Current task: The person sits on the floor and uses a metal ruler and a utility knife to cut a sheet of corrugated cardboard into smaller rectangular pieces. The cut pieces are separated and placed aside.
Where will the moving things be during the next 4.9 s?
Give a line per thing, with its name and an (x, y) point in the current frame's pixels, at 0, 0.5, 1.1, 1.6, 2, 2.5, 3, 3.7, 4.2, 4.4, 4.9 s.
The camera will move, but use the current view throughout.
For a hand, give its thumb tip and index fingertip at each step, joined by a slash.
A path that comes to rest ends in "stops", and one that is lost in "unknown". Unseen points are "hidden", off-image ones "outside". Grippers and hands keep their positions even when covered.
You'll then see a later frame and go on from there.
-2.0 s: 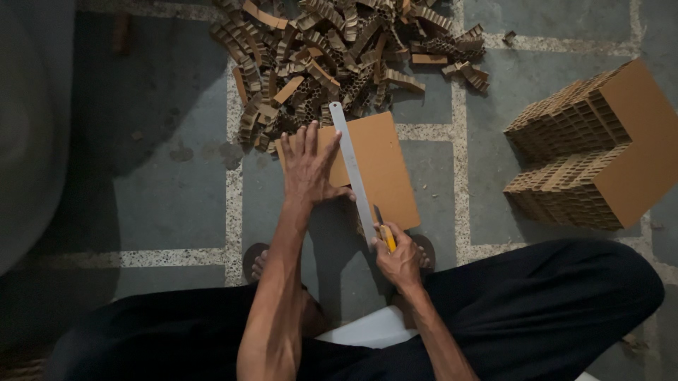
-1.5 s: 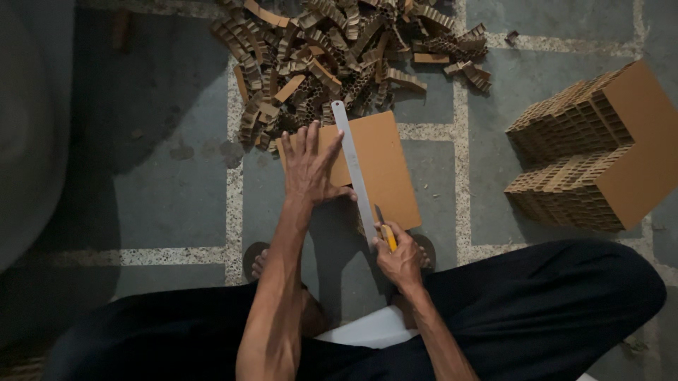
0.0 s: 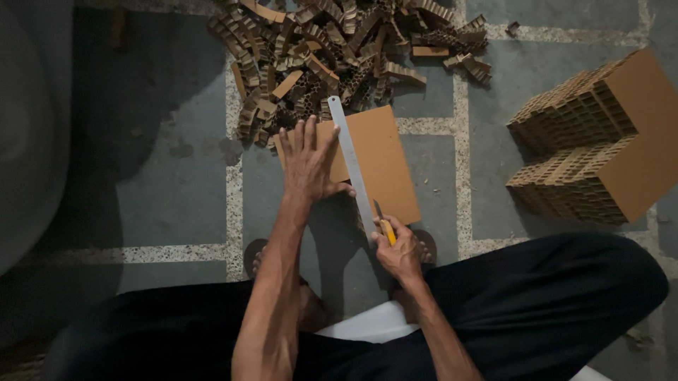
yellow utility knife: (389, 232) (389, 231) (389, 230) (389, 230) (389, 230) (389, 228) (384, 192) (360, 139) (358, 132) (365, 154) (389, 240)
left hand: (354, 201)/(335, 128) (360, 202)/(337, 127) (361, 202)/(335, 127) (362, 202)/(336, 127) (359, 202)/(337, 126) (356, 202)/(337, 125) (354, 197)/(336, 123) (347, 186)/(335, 118) (350, 191)/(335, 121) (342, 177)/(335, 112) (354, 194)/(335, 118)
right hand: (376, 233)/(380, 219) (377, 235)/(379, 221) (377, 235)/(381, 220) (375, 234)/(380, 219) (376, 231)/(379, 217) (376, 229)/(380, 216) (382, 198)/(391, 169) (355, 140)/(353, 116) (354, 134)/(351, 113) (361, 154)/(358, 132) (384, 241)/(380, 215)

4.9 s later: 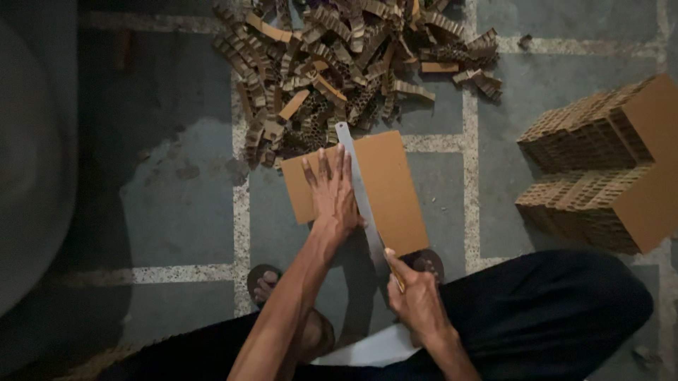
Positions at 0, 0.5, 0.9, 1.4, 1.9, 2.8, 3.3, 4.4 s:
metal ruler: (361, 197) (363, 200) (362, 200) (396, 187) stops
yellow utility knife: (398, 279) (417, 317) (392, 269) (427, 269) (373, 195) (366, 187) (392, 272) (394, 288)
left hand: (362, 228)/(344, 153) (365, 233)/(345, 157) (362, 234)/(344, 158) (349, 224)/(331, 158) (342, 218)/(330, 154) (340, 217)/(329, 156) stops
right hand: (393, 281)/(389, 253) (414, 325)/(412, 289) (378, 265)/(392, 259) (408, 254)/(418, 254) (370, 195)/(376, 173) (366, 190)/(363, 176) (394, 277)/(388, 255) (387, 289)/(391, 266)

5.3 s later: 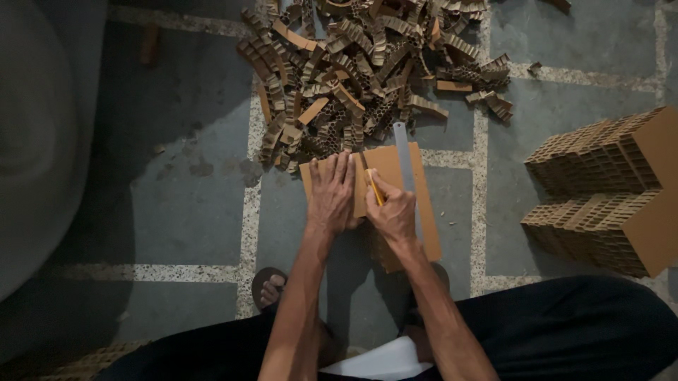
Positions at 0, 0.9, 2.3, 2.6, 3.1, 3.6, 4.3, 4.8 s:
metal ruler: (410, 190) (410, 190) (409, 178) (403, 176) stops
yellow utility knife: (376, 190) (383, 224) (433, 285) (432, 272) (393, 176) (389, 172) (391, 189) (416, 243)
L-shaped cardboard sheet: (381, 196) (381, 196) (373, 193) (371, 188) stops
left hand: (353, 224)/(347, 157) (348, 204)/(349, 153) (407, 271)/(349, 222) (391, 276)/(375, 213) (390, 277)/(370, 208) (396, 275)/(371, 204) stops
right hand: (372, 189)/(375, 169) (381, 228)/(381, 215) (417, 261)/(421, 251) (418, 245)/(429, 247) (389, 168)/(391, 158) (383, 159)/(385, 148) (388, 184)/(389, 173) (417, 244)/(415, 228)

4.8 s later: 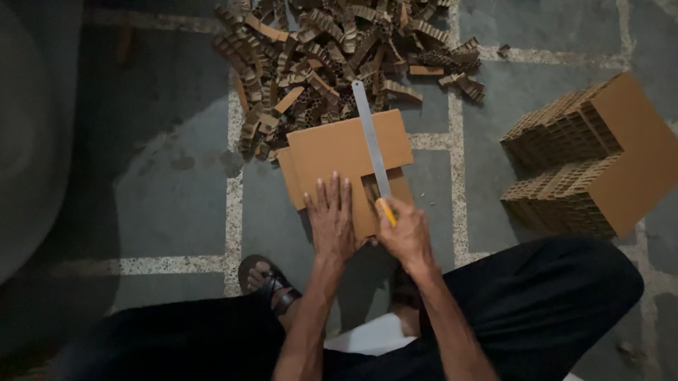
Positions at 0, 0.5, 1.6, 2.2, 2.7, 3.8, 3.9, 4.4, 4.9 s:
metal ruler: (375, 151) (370, 167) (364, 166) stops
yellow utility knife: (387, 212) (387, 193) (382, 194) (381, 194) (381, 195) (381, 193) (382, 193) (376, 149) (374, 140)
left hand: (370, 243)/(343, 179) (359, 185)/(339, 133) (362, 187)/(339, 127) (361, 187)/(340, 126) (362, 188)/(350, 131) (361, 188)/(351, 131) (361, 189)/(350, 132) (353, 174)/(351, 126) (357, 178)/(354, 126)
right hand: (387, 212)/(385, 198) (378, 189)/(386, 180) (371, 189)/(377, 185) (369, 190)/(377, 184) (368, 191)/(375, 186) (370, 189)/(378, 181) (369, 191)/(376, 182) (370, 143)/(375, 126) (365, 127)/(361, 116)

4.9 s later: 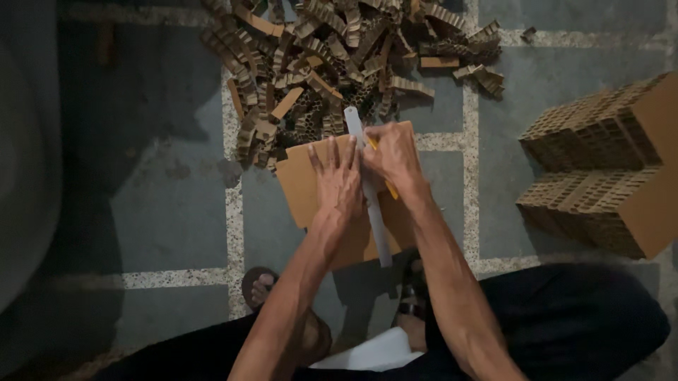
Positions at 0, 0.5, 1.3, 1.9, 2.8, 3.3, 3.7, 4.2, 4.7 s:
metal ruler: (369, 186) (371, 187) (370, 197) (404, 182) (396, 177) stops
yellow utility knife: (380, 161) (387, 183) (395, 257) (420, 227) (380, 191) (380, 186) (386, 224) (383, 215) (363, 183)
L-shaped cardboard sheet: (349, 181) (349, 181) (354, 194) (354, 197) (349, 194) stops
left hand: (361, 201)/(357, 145) (361, 199)/(358, 148) (364, 219)/(361, 160) (360, 291)/(352, 204) (364, 289)/(348, 212) (369, 292)/(348, 211) (368, 286)/(345, 212) (364, 279)/(344, 207) (370, 281)/(345, 207)
right hand: (370, 147)/(365, 134) (384, 181)/(381, 172) (387, 241)/(397, 230) (405, 214)/(417, 200) (373, 175)/(377, 163) (373, 175)/(373, 165) (383, 219)/(381, 202) (369, 200)/(374, 190) (355, 178)/(360, 157)

